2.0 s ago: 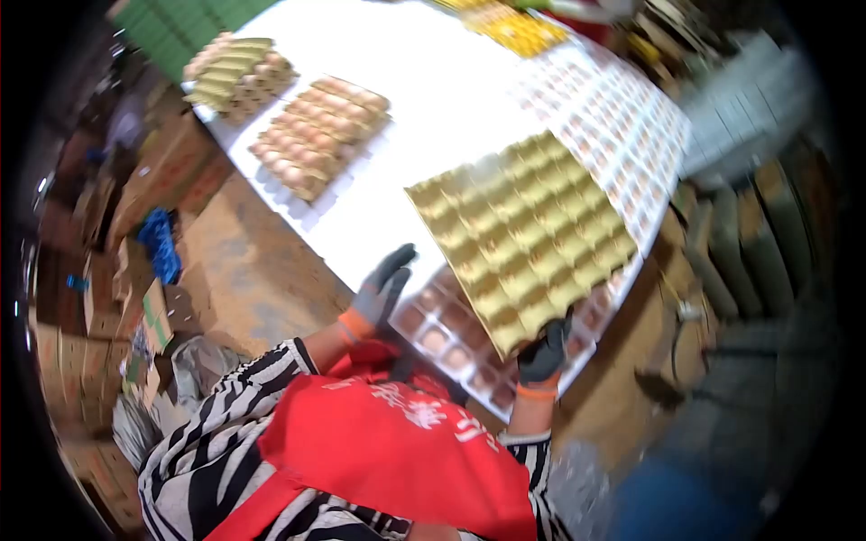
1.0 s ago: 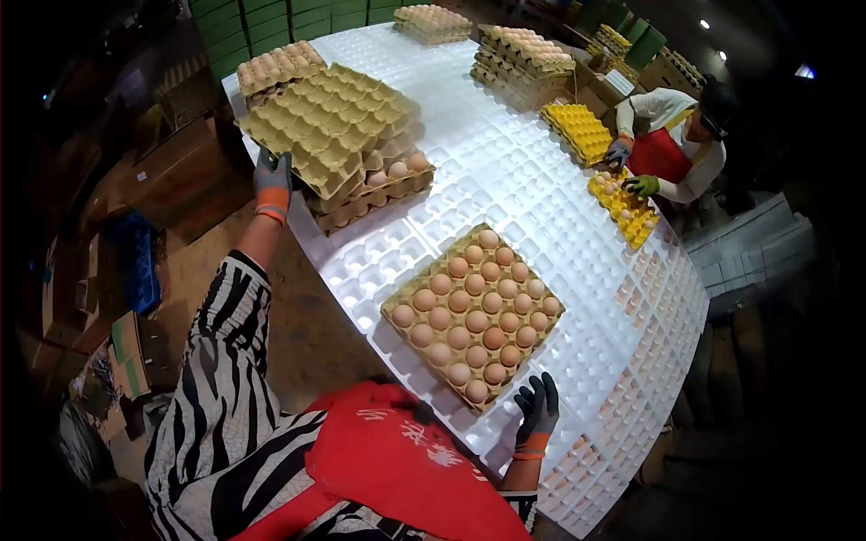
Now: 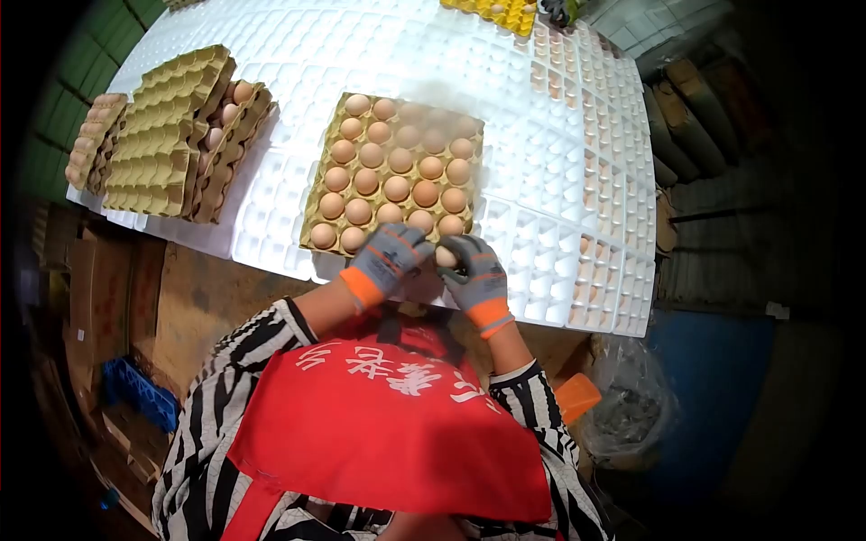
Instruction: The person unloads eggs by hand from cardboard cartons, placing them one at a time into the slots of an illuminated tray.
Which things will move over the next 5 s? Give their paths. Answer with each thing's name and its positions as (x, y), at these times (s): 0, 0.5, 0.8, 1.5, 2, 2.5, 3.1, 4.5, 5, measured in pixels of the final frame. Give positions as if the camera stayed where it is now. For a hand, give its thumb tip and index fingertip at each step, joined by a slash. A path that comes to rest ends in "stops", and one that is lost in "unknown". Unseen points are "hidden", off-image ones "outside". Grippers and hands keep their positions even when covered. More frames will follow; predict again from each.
handful of brown eggs: (447, 256) (453, 229) (494, 214) (552, 117) (570, 101) hidden hidden hidden hidden
handful of brown eggs: (387, 224) (394, 194) (399, 173) (515, 73) (502, 56) (502, 56) (502, 56) hidden hidden
handful of brown eggs: hidden hidden hidden hidden hidden (480, 127) (510, 157) (573, 119) hidden
handful of brown eggs: hidden hidden hidden hidden hidden (458, 118) (414, 124) (515, 95) (480, 71)
left hand: (414, 269)/(429, 248) (422, 233)/(429, 221) (414, 179)/(417, 158) (506, 90)/(502, 75) (500, 60)/(506, 49) (461, 94)/(467, 76) (431, 128)/(430, 111) (501, 91)/(506, 79) (448, 49)/(447, 35)
right hand: (445, 267)/(447, 235) (450, 239)/(462, 209) (483, 220)/(487, 193) (547, 112)/(556, 108) (575, 93)/(576, 87) (518, 156)/(519, 133) (505, 151)/(501, 137) (577, 107)/(574, 101) (557, 113)/(560, 99)

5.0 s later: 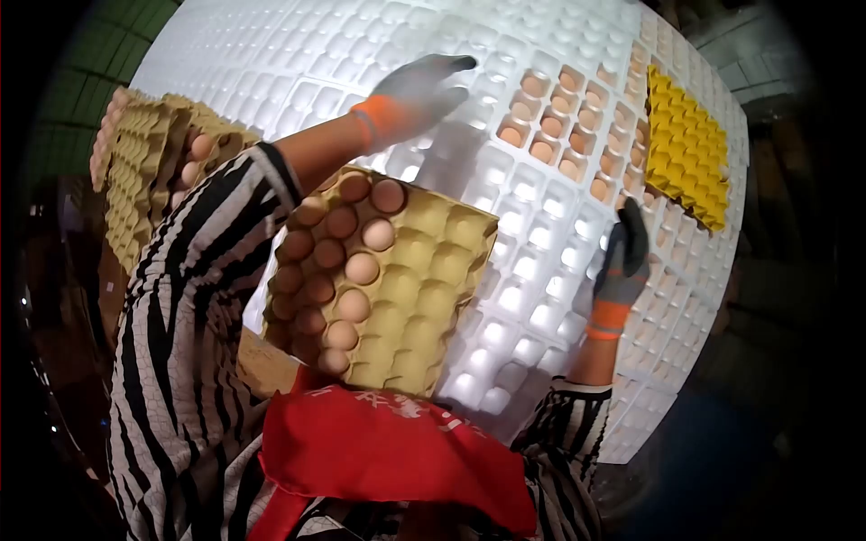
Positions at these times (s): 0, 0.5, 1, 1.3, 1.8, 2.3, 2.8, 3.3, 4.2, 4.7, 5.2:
handful of brown eggs: hidden (318, 365) (337, 351) (387, 355) (455, 306) (615, 233) (590, 225) hidden hidden hidden hidden
handful of brown eggs: hidden (312, 340) (306, 302) (306, 283) (334, 259) (544, 200) (494, 169) stops
handful of brown eggs: hidden hidden hidden hidden hidden hidden hidden (326, 276) (349, 255) (387, 218) (580, 271)
handful of brown eggs: hidden hidden hidden hidden hidden hidden hidden (265, 332) (270, 315) (284, 273) (469, 263)
left hand: (461, 92)/(469, 63) (284, 377)/(288, 352) (280, 344)/(280, 315) (277, 314)/(281, 286) (315, 310)/(322, 273) (544, 213)/(548, 192) (490, 168)/(506, 137) (268, 333)/(265, 291) (269, 321)/(269, 299) (282, 300)/(285, 261) (456, 282)/(472, 247)
right hand: (619, 227)/(631, 203) (326, 390)/(320, 362) (327, 363)/(339, 333) (366, 368)/(379, 329) (422, 320)/(466, 281) (622, 230)/(623, 217) (608, 236)/(619, 219) (478, 252)/(487, 224) (336, 273)/(351, 232) (376, 242)/(390, 215) (565, 279)/(588, 269)

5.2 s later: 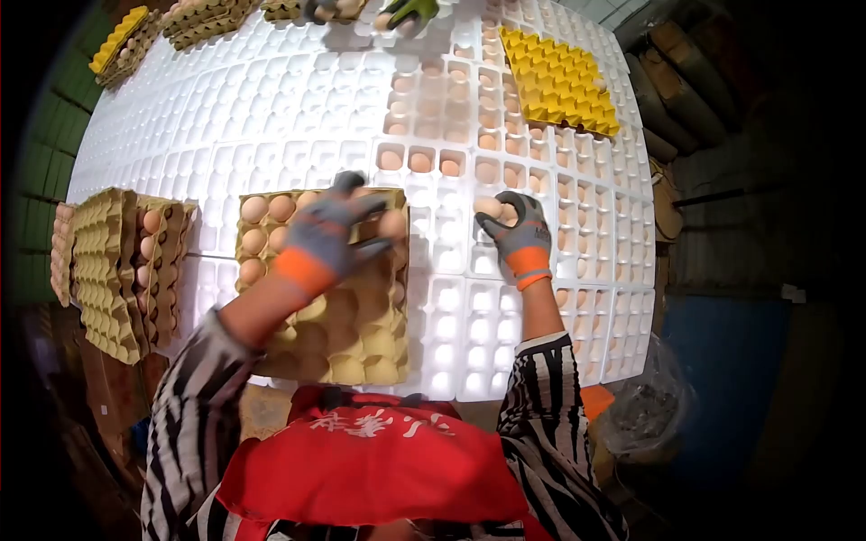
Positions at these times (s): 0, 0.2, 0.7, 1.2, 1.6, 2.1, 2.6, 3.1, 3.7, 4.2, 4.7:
handful of brown eggs: (384, 219) (410, 208) (456, 189) (418, 190) hidden hidden hidden hidden hidden hidden hidden
handful of brown eggs: hidden hidden hidden hidden (297, 216) (278, 212) (245, 214) (433, 262) (543, 229) (555, 272) (545, 267)
handful of brown eggs: hidden hidden hidden hidden (270, 246) (189, 265) (214, 260) (251, 238) (486, 230) (459, 224) hidden
left hand: (381, 240)/(380, 205) (445, 199)/(447, 188) (450, 182)/(452, 165) (397, 182)/(388, 175) (270, 272)/(269, 237) (176, 264)/(191, 237) (217, 265)/(216, 239) (246, 250)/(247, 228) (477, 233)/(476, 218) (454, 209)/(452, 188) (456, 211)/(441, 182)
right hand: (480, 216)/(498, 202) (490, 204)/(506, 188) (536, 195)/(544, 176) (491, 249)/(494, 229) (311, 242)/(306, 203) (271, 213)/(279, 183) (259, 212)/(236, 201) (417, 280)/(436, 254) (534, 233)/(538, 213) (554, 273)/(554, 256) (545, 274)/(547, 255)

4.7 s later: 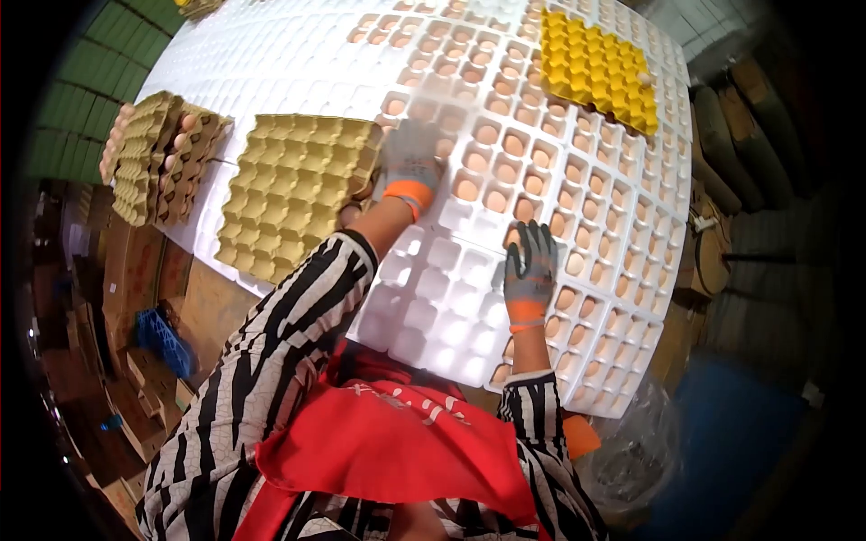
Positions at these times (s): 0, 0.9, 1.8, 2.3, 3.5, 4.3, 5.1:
olive cardboard egg carton: (298, 193) (165, 124) (141, 154) stops
olive cardboard egg carton: hidden (178, 241) (264, 210) (305, 206) stops
handful of brown eggs: hidden hidden hidden (300, 272) (397, 231) (550, 236) (539, 287)
handful of brown eggs: hidden hidden hidden (294, 260) (303, 229) (413, 172) (509, 280)
left hand: (438, 160)/(430, 129) (74, 217)/(73, 197) (141, 249)/(128, 225) (289, 271)/(295, 256) (302, 246)/(307, 217) (414, 176)/(422, 147) (509, 292)/(522, 272)
right hand: (514, 246)/(521, 226) (155, 178)/(174, 130) (254, 216)/(278, 192) (322, 290)/(318, 258) (383, 236)/(411, 220) (549, 239)/(560, 220) (563, 295)/(572, 282)

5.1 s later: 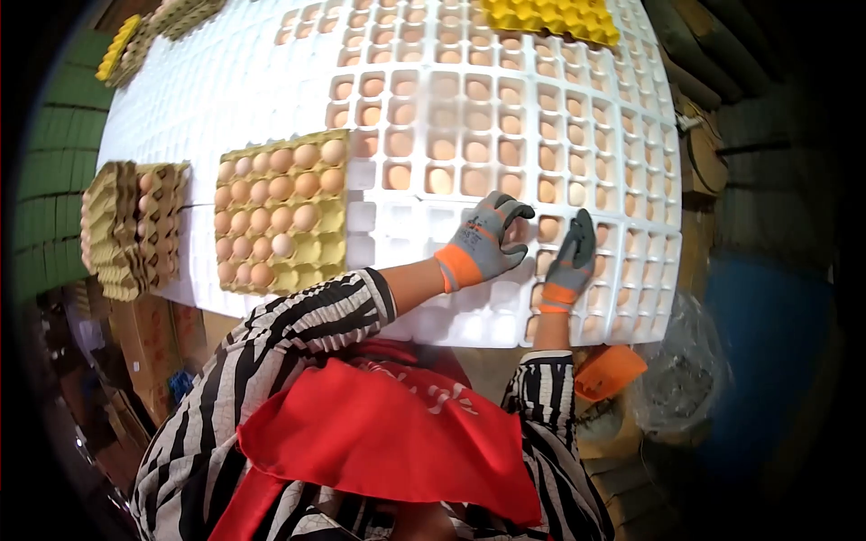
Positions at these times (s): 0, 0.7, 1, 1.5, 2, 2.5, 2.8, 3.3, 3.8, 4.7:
handful of brown eggs: hidden (305, 188) (311, 186) (302, 216) (330, 152) (487, 287) (503, 273) (506, 265) hidden hidden
handful of brown eggs: hidden (277, 248) hidden hidden hidden (398, 257) (442, 252) (439, 253) hidden hidden
handful of brown eggs: hidden hidden hidden hidden hidden hidden hidden hidden (251, 284) (252, 251)
left hand: (518, 242)/(526, 217) (253, 273)/(246, 239) (282, 266)/(285, 252) (274, 234)/(280, 216) (293, 198)/(305, 180) (380, 281)/(384, 247) (435, 271)/(435, 246) (442, 298)/(457, 269) (232, 300)/(222, 268) (247, 262)/(246, 246)
right hand: (574, 230)/(578, 213) (345, 236)/(337, 206) (323, 197)/(310, 167) (300, 223)/(307, 199) (326, 166)/(349, 145) (477, 292)/(493, 273) (482, 272)/(496, 246) (491, 301)/(486, 281) (376, 303)/(368, 277) (252, 258)/(254, 229)

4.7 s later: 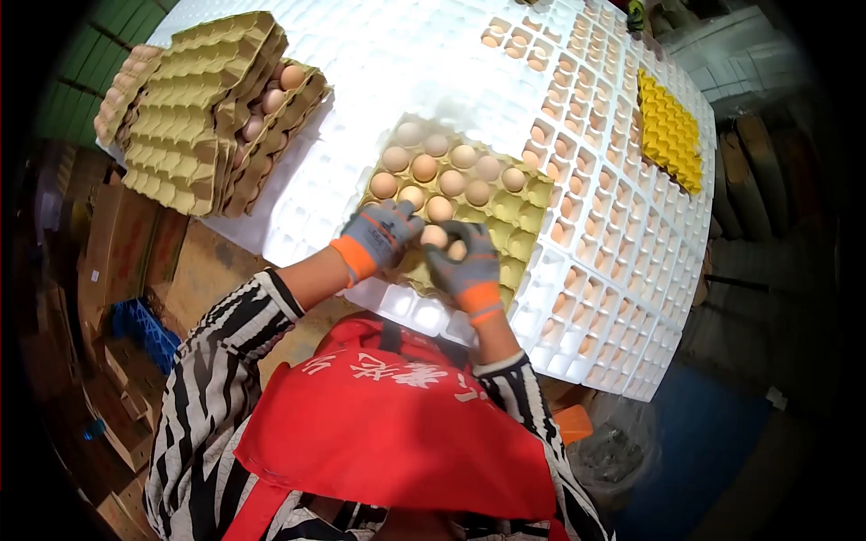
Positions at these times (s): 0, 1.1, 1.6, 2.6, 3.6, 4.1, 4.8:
handful of brown eggs: (442, 242) (581, 344) (595, 350) hidden hidden hidden hidden
handful of brown eggs: hidden (505, 274) (546, 356) hidden hidden hidden hidden
handful of brown eggs: hidden hidden (422, 256) (362, 245) (356, 203) (456, 297) (505, 349)
handful of brown eggs: (501, 173) (501, 173) (501, 173) (503, 174) (550, 237) (569, 266) (534, 283)
left hand: (399, 243)/(410, 227) (498, 302)/(516, 271) (522, 365)/(538, 348) (375, 260)/(353, 229) (360, 216)/(366, 182) (455, 311)/(467, 277) (496, 358)/(506, 334)
right hand: (437, 248)/(451, 220) (574, 349)/(590, 338) (586, 371)/(591, 358) (475, 211)/(483, 178) (484, 165)/(492, 157) (560, 271)/(575, 256) (534, 293)/(533, 269)

